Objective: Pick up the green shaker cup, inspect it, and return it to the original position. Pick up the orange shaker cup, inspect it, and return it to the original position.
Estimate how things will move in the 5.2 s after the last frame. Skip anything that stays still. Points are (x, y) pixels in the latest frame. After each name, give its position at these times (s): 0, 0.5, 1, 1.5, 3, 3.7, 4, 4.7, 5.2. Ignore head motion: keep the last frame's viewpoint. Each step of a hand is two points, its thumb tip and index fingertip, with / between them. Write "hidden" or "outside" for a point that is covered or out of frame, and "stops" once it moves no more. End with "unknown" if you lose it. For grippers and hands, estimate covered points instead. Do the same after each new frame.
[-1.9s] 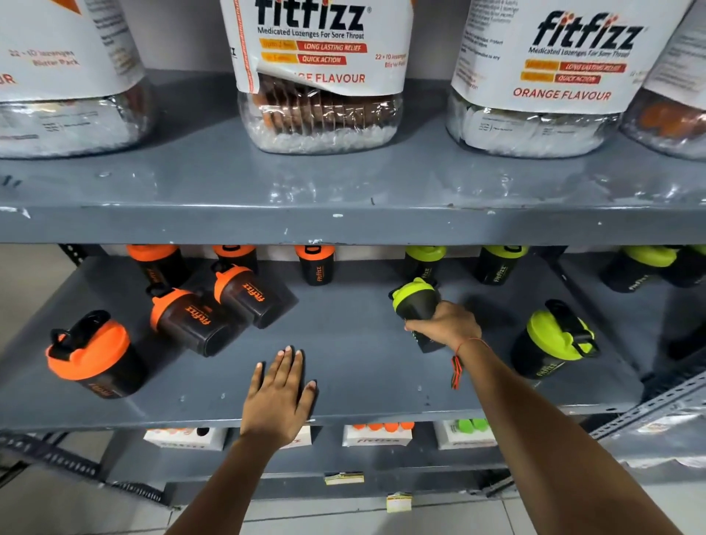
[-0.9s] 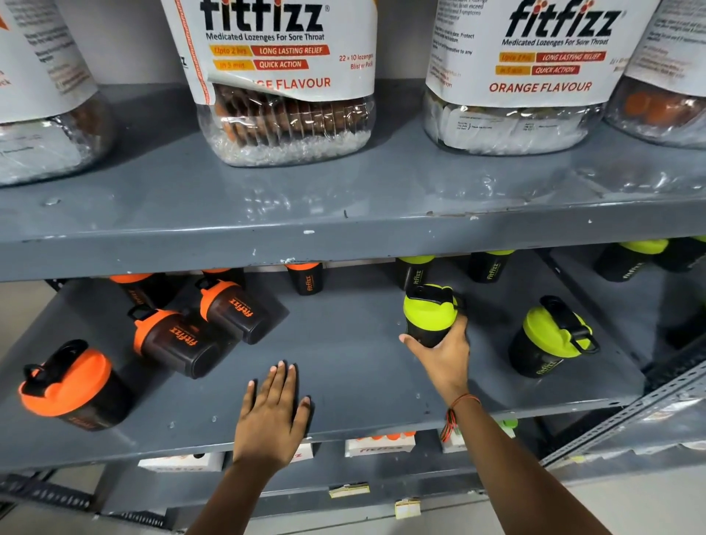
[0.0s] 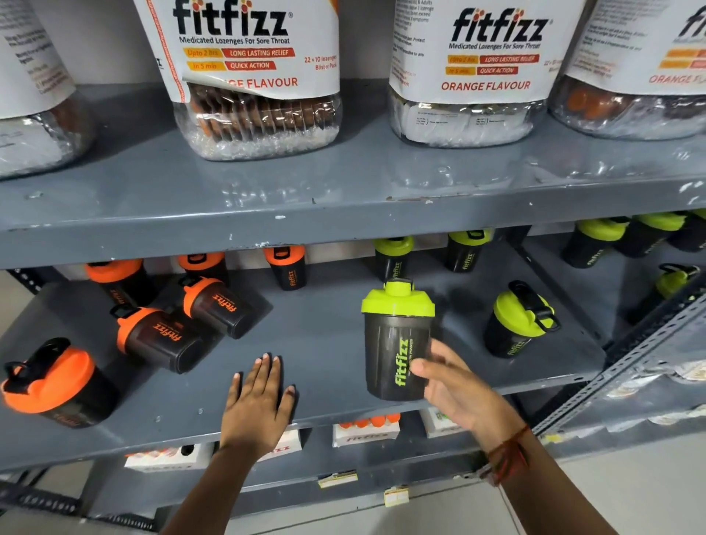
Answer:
green-lidded black shaker cup: (398, 342) (403, 365) (436, 330) (423, 333) (417, 335) stops
orange-lidded black shaker cup: (217, 306) (217, 306) (217, 306) (217, 306) (204, 307) (205, 309) (207, 289) (230, 304) (226, 306)
left hand: (290, 388)/(273, 354) (289, 389)/(273, 356) (290, 389)/(271, 356) (290, 388)/(272, 355) (186, 410)/(173, 378) (192, 409)/(178, 381) stops
right hand: (411, 373)/(389, 343) (421, 404)/(392, 363) (434, 366)/(431, 327) (430, 371)/(419, 327) (210, 327)/(234, 301) (212, 334)/(231, 313) (205, 324)/(230, 303) (205, 339)/(250, 314) (224, 327)/(228, 288)

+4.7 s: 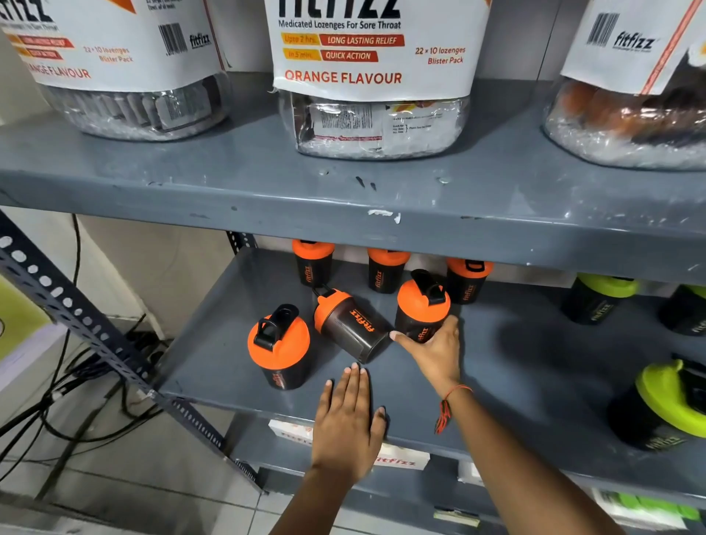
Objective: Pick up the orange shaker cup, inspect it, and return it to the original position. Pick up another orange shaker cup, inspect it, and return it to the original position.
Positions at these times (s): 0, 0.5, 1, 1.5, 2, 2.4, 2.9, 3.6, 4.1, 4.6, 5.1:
orange-lidded black shaker cup: (421, 308) (421, 310) (439, 330) (494, 372) (501, 369) (500, 378) (492, 377) (496, 373) stops
orange-lidded black shaker cup: (350, 323) (350, 323) (350, 323) (350, 323) (350, 323) (350, 323) (350, 323) (350, 323) (348, 323) (360, 295) (375, 312)
left hand: (377, 408)/(361, 374) (378, 408)/(361, 375) (380, 407)/(361, 372) (382, 412)/(363, 368) (382, 410)/(361, 368) (382, 409)/(360, 370) (382, 410)/(361, 368) (366, 415)/(345, 368) (365, 409)/(344, 379) (365, 408)/(346, 365) (366, 409)/(347, 369)
right hand: (391, 336)/(432, 321) (418, 331)/(417, 290) (433, 315)/(430, 312) (497, 346)/(478, 350) (493, 371)/(493, 339) (491, 401)/(503, 361) (486, 407)/(500, 359) (376, 330)/(391, 303) (339, 344)/(364, 323) (338, 322)/(377, 302) (343, 332)/(392, 325)

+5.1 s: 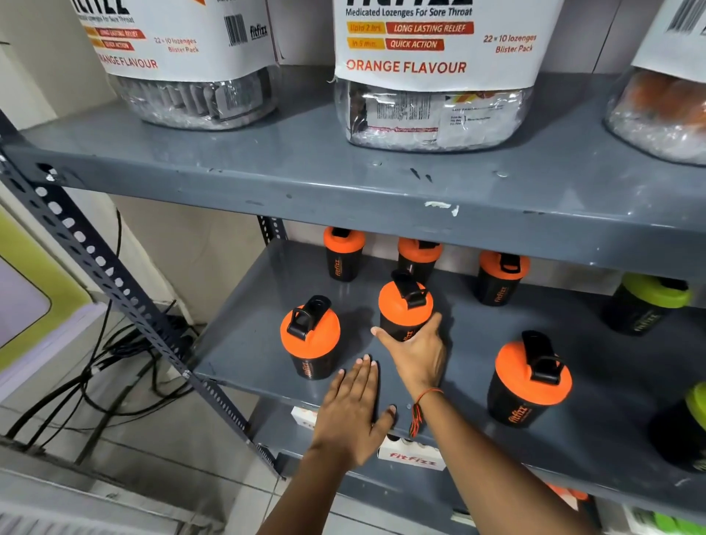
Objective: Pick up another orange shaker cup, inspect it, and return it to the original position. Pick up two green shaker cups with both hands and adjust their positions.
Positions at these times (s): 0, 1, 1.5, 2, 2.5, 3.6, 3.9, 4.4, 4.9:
orange-lidded black shaker cup: (528, 381) (528, 381) (528, 381) (528, 381) (528, 381) (527, 384) (522, 381) (507, 382) (509, 383)
orange-lidded black shaker cup: (405, 309) (404, 333) (428, 372) (421, 343) (407, 352) (405, 352) (404, 352) (407, 363) (410, 360)
left hand: (392, 405)/(374, 364) (392, 403)/(374, 356) (390, 411)/(374, 359) (395, 414)/(373, 363) (391, 410)/(369, 364) (431, 390)/(386, 345) (426, 386)/(386, 355) (436, 406)/(383, 353) (608, 534)/(571, 471)
right hand: (372, 327)/(421, 323) (384, 330)/(398, 306) (410, 365)/(429, 343) (393, 352)/(433, 326) (379, 369)/(419, 338) (494, 429)/(529, 383) (491, 420)/(523, 380) (477, 423)/(513, 385) (668, 510)/outside

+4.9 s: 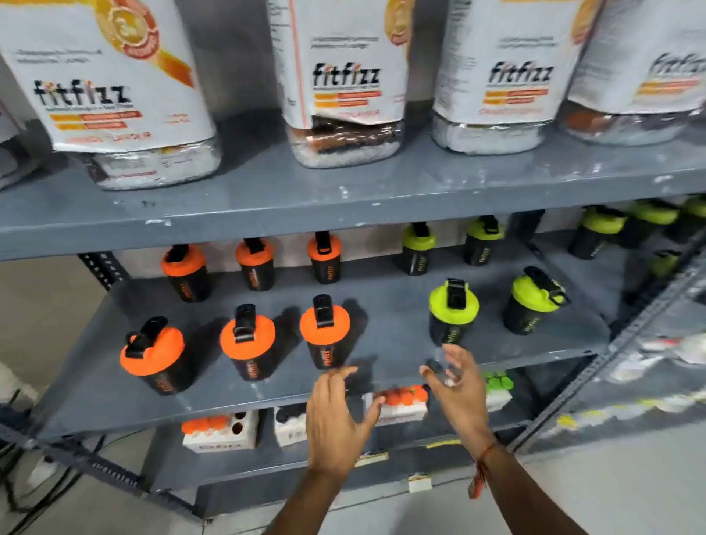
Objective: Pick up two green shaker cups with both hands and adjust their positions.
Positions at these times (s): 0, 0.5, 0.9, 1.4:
green-lidded black shaker cup: (533, 301) (520, 308) stops
left hand: (379, 398)/(355, 371) (461, 352)/(415, 320) (465, 343)/(434, 324) (473, 341)/(441, 329)
right hand: (421, 372)/(439, 350) (520, 334)/(547, 304) (512, 332)/(525, 308) (514, 332)/(528, 308)

